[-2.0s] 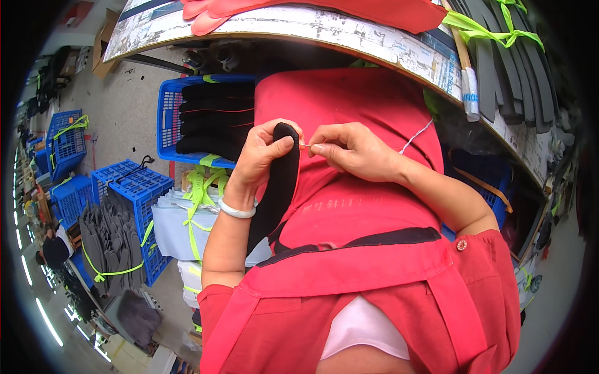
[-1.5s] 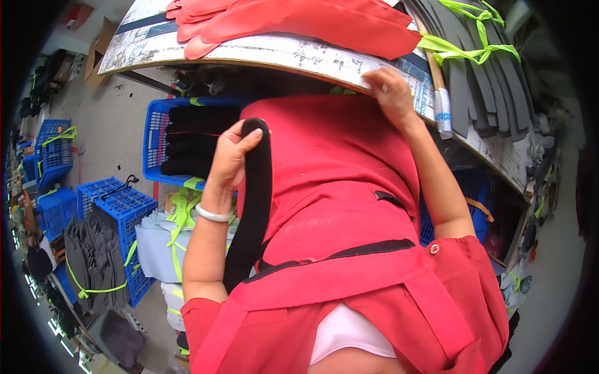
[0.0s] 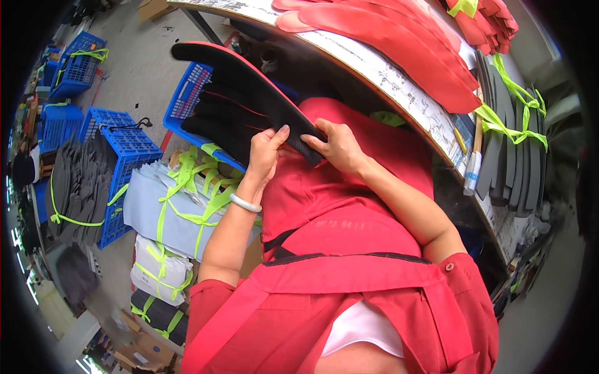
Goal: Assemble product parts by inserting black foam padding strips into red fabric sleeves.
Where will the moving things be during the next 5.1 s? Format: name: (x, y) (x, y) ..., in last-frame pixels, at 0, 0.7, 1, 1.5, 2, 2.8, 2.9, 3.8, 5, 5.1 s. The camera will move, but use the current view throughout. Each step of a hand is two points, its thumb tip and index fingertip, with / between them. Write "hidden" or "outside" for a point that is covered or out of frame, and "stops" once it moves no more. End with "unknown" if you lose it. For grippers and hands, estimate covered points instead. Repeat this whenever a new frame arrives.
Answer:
black padded strap with red edge: (255, 89) (239, 104) (246, 110) (245, 121) (271, 128) (273, 136) (268, 121) (286, 111) (318, 141) (327, 146)
left hand: (287, 128)/(294, 130) (286, 127)/(288, 121) (284, 122)/(290, 116) (294, 121)/(299, 114) (220, 116)/(233, 112) (215, 122)/(226, 118) (279, 125)/(287, 122) (294, 121)/(297, 83) (311, 118)/(305, 104) (314, 121)/(309, 107)
right hand: (307, 139)/(316, 136) (313, 133)/(315, 131) (311, 136)/(310, 131) (318, 132)/(315, 131) (340, 143)/(339, 146) (340, 153)/(337, 156) (335, 147)/(332, 147) (351, 105)/(349, 88) (327, 110)/(329, 114) (328, 109)/(330, 112)

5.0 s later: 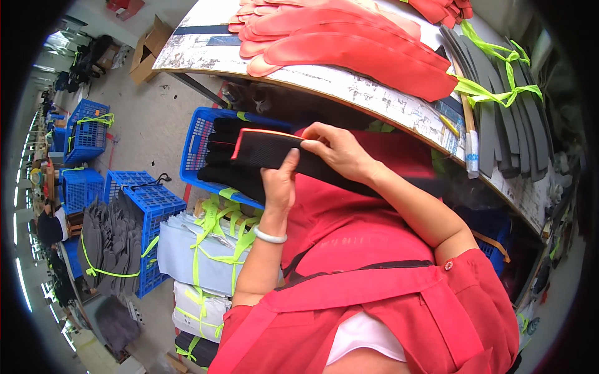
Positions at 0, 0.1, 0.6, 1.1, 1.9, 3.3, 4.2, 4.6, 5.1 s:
black padded strap with red edge: (314, 168) (323, 171) (334, 180) (361, 186) (264, 102) (237, 154) stops
red and black fabric sleeve: (365, 52) (365, 52) (365, 52) (365, 52) (365, 52) (365, 52) (365, 52) (359, 59) (362, 131)
dark gray foam strip: hidden hidden hidden hidden hidden hidden (486, 106) (486, 106) (494, 116)
left hand: (296, 151)/(289, 139) (299, 153)/(293, 141) (295, 158)/(292, 144) (286, 157)/(290, 154) (303, 151)/(306, 147) (284, 174)/(285, 173) (280, 196)/(282, 191) (322, 116)/(333, 112) (288, 72)/(292, 66)
right hand: (307, 140)/(311, 143) (308, 139)/(312, 141) (304, 144)/(307, 142) (300, 156)/(307, 156) (318, 146)/(318, 149) (292, 154)/(293, 148) (394, 105)/(393, 90) (409, 92)/(414, 86) (474, 169)/(488, 150)

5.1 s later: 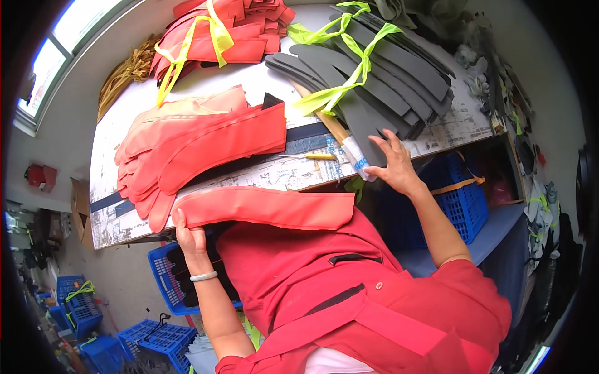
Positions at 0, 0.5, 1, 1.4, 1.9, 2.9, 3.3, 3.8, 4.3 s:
red and black fabric sleeve: (265, 207) (251, 200) (247, 198) (233, 219) (196, 258) (261, 234) (257, 235) (259, 231) (263, 234)
dark gray foam strip: (354, 108) (318, 188) (264, 224) (264, 261) (272, 265) (259, 274) (255, 279) (260, 275) (268, 276)
left hand: (177, 210)/(177, 201) (175, 208)/(182, 196) (170, 219)/(185, 204) (167, 241)/(177, 225) (177, 264)/(180, 242) (193, 272)/(202, 252) (228, 270)/(232, 263) (224, 266)/(231, 262) (224, 270)/(229, 269)
right hand: (372, 167)/(373, 139) (360, 272)/(357, 258) (353, 218)/(341, 204) (250, 268)/(232, 250) (207, 255)/(207, 243) (214, 266)/(215, 258) (232, 279)/(241, 266) (232, 276)/(236, 269) (237, 268)/(238, 263)

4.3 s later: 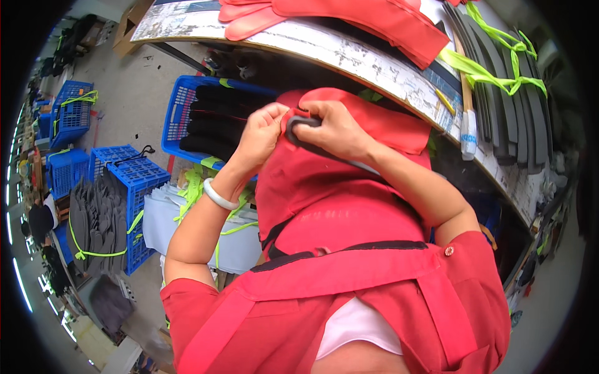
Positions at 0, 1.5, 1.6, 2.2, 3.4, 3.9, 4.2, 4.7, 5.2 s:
red and black fabric sleeve: (365, 114) (280, 96) (280, 93) (256, 93) (259, 87) (251, 84) (261, 84) (262, 86) (263, 88)
dark gray foam strip: (337, 157) (356, 161) (358, 161) (373, 172) (369, 176) (361, 179) (361, 176) (354, 161) (319, 143)
left hand: (295, 116)/(300, 119) (288, 79)/(307, 74) (292, 78)/(312, 74) (298, 81)/(310, 84) (305, 87)/(312, 84) (295, 96)/(300, 88) (295, 88)/(305, 85) (300, 90)/(308, 85) (297, 95)/(301, 89)
right hand: (304, 126)/(306, 122) (304, 92)/(296, 53) (306, 90)/(294, 53) (316, 120)/(304, 106) (318, 128)/(306, 112) (322, 146)/(304, 120) (321, 136)/(308, 118) (313, 127)/(302, 112) (325, 150)/(309, 122)

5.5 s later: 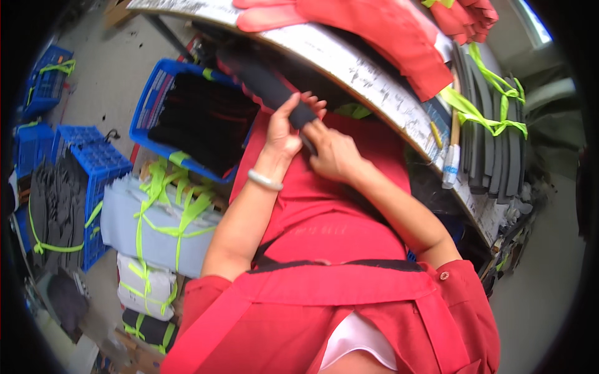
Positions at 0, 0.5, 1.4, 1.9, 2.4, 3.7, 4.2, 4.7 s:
dark gray foam strip: (311, 146) (296, 132) (306, 145) (337, 171) (306, 147) (301, 145) (301, 139) (299, 134)
right hand: (315, 151)/(303, 129) (304, 140)/(293, 120) (314, 153)/(300, 130) (311, 139)/(298, 117) (316, 154)/(299, 126) (307, 150)/(297, 131) (311, 147)/(308, 136) (315, 133)/(299, 120)

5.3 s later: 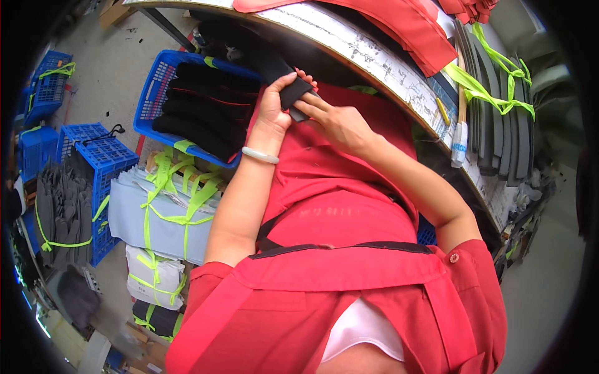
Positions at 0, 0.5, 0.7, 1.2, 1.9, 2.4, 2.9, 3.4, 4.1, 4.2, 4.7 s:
red and black fabric sleeve: (262, 58) (256, 49) (244, 56) (305, 30) (307, 40) (228, 83) (226, 77) (232, 52) (228, 114) (230, 109) (201, 116)
left hand: (294, 74)/(299, 73) (294, 77)/(299, 73) (284, 82)/(289, 78) (326, 104)/(335, 116) (314, 114)/(319, 108) (280, 89)/(289, 88) (283, 97)/(281, 93) (295, 118)/(301, 117) (202, 78)/(201, 76) (196, 73)/(198, 73) (234, 64)/(231, 62)
right hand: (318, 121)/(307, 111) (309, 111)/(299, 108) (304, 120)/(295, 115) (286, 44)/(275, 55) (293, 58)/(285, 66) (321, 96)/(316, 84) (309, 148)/(310, 155) (297, 98)/(300, 99) (307, 149)/(318, 148) (304, 150)/(312, 148) (318, 74)/(309, 68)

